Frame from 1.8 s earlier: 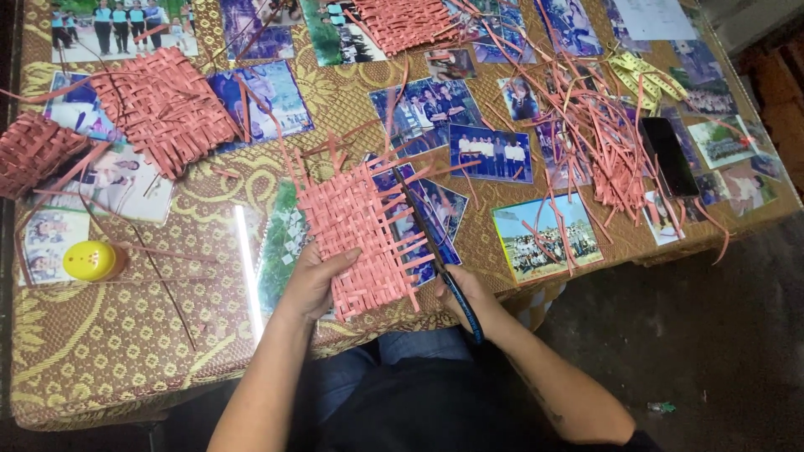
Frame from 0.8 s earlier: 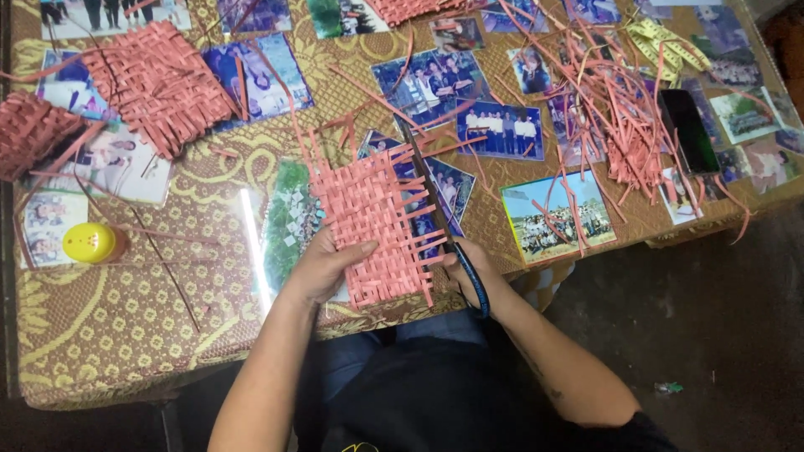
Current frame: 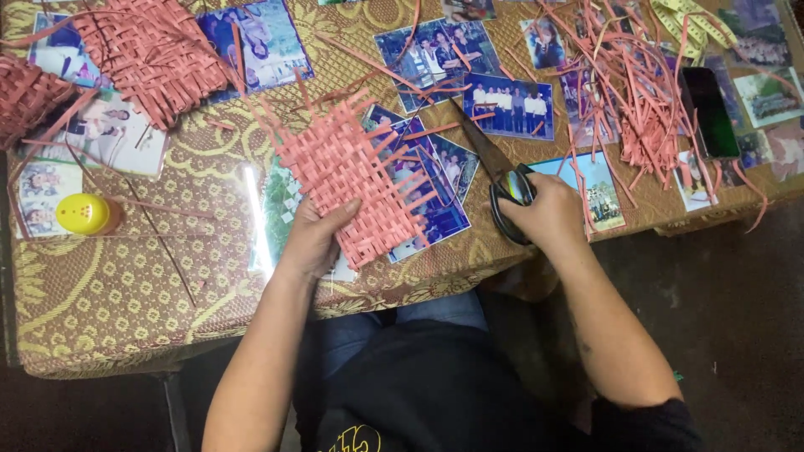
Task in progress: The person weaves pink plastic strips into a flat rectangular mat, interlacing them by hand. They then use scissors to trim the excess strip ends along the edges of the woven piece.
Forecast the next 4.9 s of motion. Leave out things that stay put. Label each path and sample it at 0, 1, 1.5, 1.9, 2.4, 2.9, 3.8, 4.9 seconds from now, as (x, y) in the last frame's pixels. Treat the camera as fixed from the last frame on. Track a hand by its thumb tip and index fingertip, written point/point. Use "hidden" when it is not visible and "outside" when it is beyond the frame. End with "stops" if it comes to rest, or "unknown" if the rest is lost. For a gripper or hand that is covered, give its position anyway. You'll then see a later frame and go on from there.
pink woven mat: (350, 183) (346, 175) (368, 183) (359, 189) (351, 191) (350, 197) (368, 170) (360, 169)
left hand: (359, 201)/(353, 179) (364, 194)/(359, 181) (370, 196)/(314, 157) (408, 248)/(402, 234) (400, 250)/(403, 231) (396, 253)/(399, 242) (388, 255)/(403, 252) (379, 222)/(387, 221)
right hand: (498, 205)/(523, 184) (404, 211)/(400, 201) (414, 220)/(405, 214) (400, 216)/(398, 208) (406, 216)/(395, 213) (401, 226)/(392, 223) (410, 202)/(411, 198) (395, 222)/(395, 218)

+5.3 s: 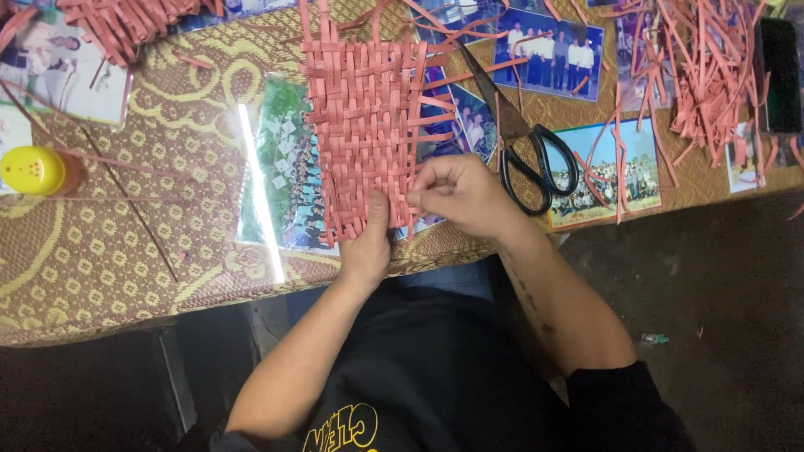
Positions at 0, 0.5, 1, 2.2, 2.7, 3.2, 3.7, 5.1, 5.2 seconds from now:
pink woven mat: (366, 136) (359, 138) (357, 140) (351, 147) (358, 152) (362, 154) (382, 127) (365, 146) (373, 146)
left hand: (383, 195)/(366, 169) (367, 203)/(359, 177) (370, 195)/(365, 165) (365, 210)/(359, 181) (378, 204)/(375, 169) (395, 211)/(394, 179) (388, 214)/(374, 189) (382, 193)/(363, 164) (388, 194)/(363, 166)
right hand: (409, 196)/(409, 195) (413, 200)/(408, 201) (403, 205)/(398, 203) (419, 200)/(408, 194) (409, 211)/(401, 201) (410, 206)/(409, 199) (426, 186)/(423, 181) (396, 211)/(406, 209) (402, 200)/(410, 201)

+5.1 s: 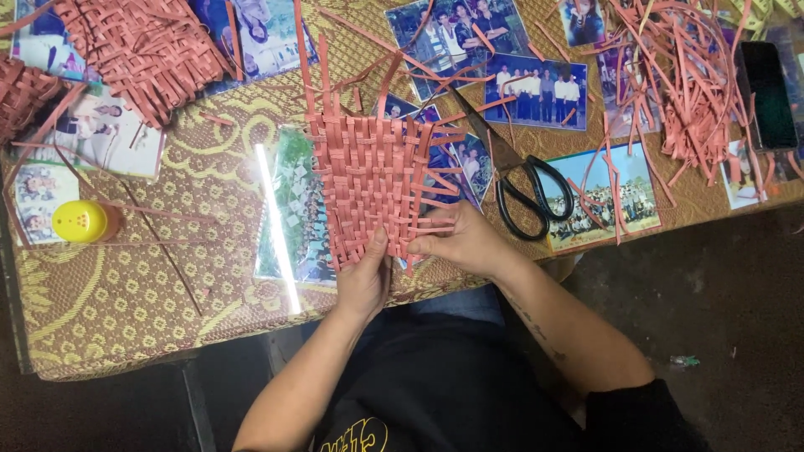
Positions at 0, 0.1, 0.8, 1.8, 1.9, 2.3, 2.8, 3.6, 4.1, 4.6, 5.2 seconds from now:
pink woven mat: (371, 188) (378, 188) (371, 187) (367, 186) (378, 183) (398, 190) (393, 189) (381, 175) (400, 181) (383, 194) (387, 207)
left hand: (389, 229)/(371, 203) (394, 230)/(370, 205) (388, 237)/(377, 209) (393, 240)/(394, 222) (410, 240)/(409, 234) (432, 249)/(428, 258) (439, 243)/(433, 258) (404, 262)/(401, 240) (420, 243)/(417, 239) (426, 243)/(421, 235) (429, 256)/(420, 235)
right hand: (401, 246)/(410, 244) (406, 236)/(413, 236) (401, 238)/(410, 238) (415, 227)/(415, 229) (425, 226)/(423, 226) (440, 236)/(429, 228) (430, 235)/(435, 236) (431, 239)/(432, 229) (428, 222)/(430, 224) (435, 232)/(438, 215) (470, 215)/(452, 218)

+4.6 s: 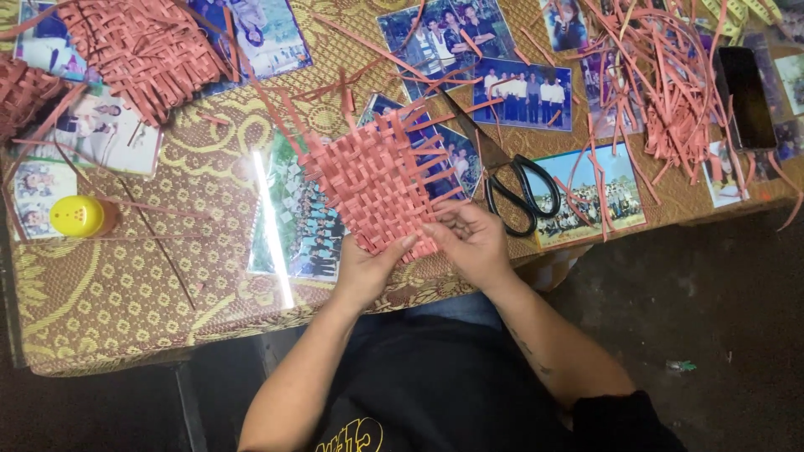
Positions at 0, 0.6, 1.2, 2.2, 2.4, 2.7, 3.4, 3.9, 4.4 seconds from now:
pink woven mat: (374, 188) (378, 201) (430, 324) (368, 200) (360, 174) (370, 140) (331, 165) stops
left hand: (416, 235)/(411, 228) (419, 249)/(411, 229) (403, 277)/(415, 265) (311, 133)/(298, 86) (296, 118)/(346, 104) (364, 128)/(354, 96) (331, 154)/(328, 134) (329, 150)/(327, 127) (334, 140)/(330, 117)
right hand: (426, 225)/(428, 209) (458, 209)/(442, 212) (456, 254)/(446, 252) (414, 145)/(406, 147) (401, 150)/(403, 148) (384, 98)/(390, 87) (369, 137)/(360, 132) (376, 158)/(366, 153) (357, 144)/(358, 141)

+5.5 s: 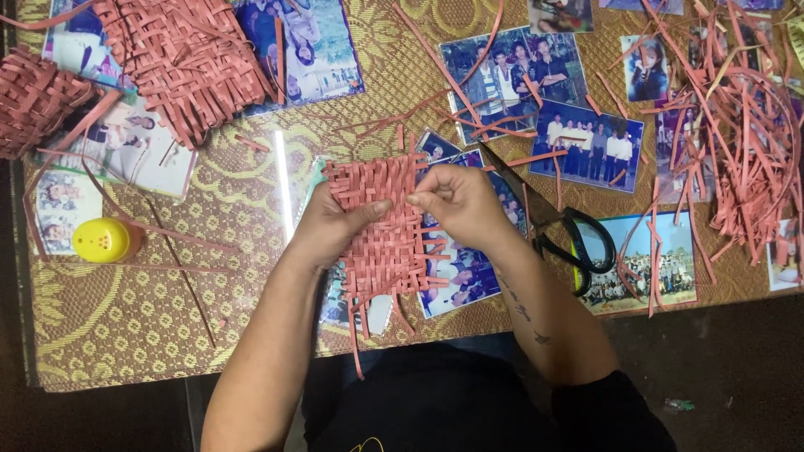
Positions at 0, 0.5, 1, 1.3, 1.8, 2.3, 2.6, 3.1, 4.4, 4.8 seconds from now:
left hand: (393, 205)/(391, 184) (391, 204)/(389, 178) (388, 196)/(382, 171) (391, 200)/(385, 171) (395, 204)/(388, 174) (397, 208)/(386, 174) (400, 214)/(389, 179) (397, 203)/(383, 174) (379, 210)/(368, 180) (377, 216)/(358, 170)
right hand: (411, 197)/(411, 199) (409, 195)/(412, 198) (414, 197)/(409, 181) (421, 196)/(416, 188) (411, 199)/(411, 190) (416, 197)/(415, 190) (418, 206)/(414, 201) (413, 188)/(415, 181) (412, 196)/(412, 202) (409, 207)/(411, 215)

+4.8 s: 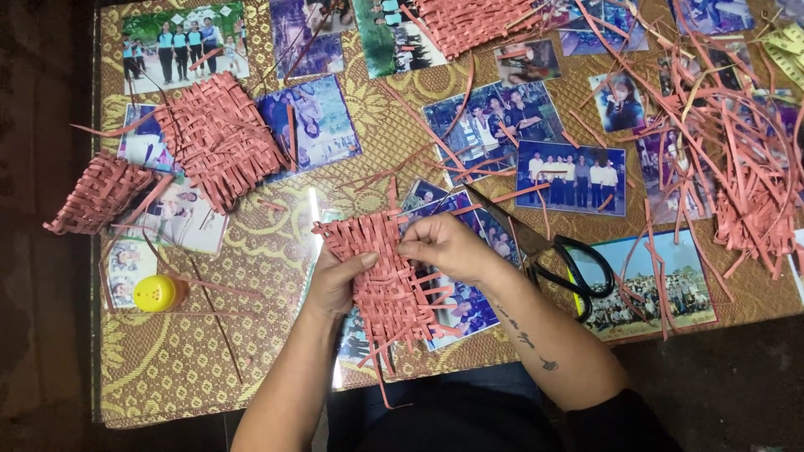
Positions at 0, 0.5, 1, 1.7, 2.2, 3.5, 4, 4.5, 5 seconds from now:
pink woven mat: (381, 274) (385, 273) (392, 272) (391, 274) (393, 272) (393, 271) (379, 257) (356, 216) (359, 219)
left hand: (375, 257)/(358, 218) (389, 252)/(382, 224) (390, 253)/(385, 234) (386, 252)/(381, 228) (386, 253)/(381, 234) (391, 251)/(387, 233) (382, 238)/(369, 214) (362, 225)/(356, 207) (370, 229)/(365, 212)
right hand: (397, 247)/(400, 254) (407, 249)/(411, 246) (405, 248)/(412, 241) (417, 252)/(411, 245) (411, 254)/(414, 250) (407, 248)/(418, 249) (409, 211)/(409, 221) (404, 215)/(408, 207) (426, 203)/(419, 193)

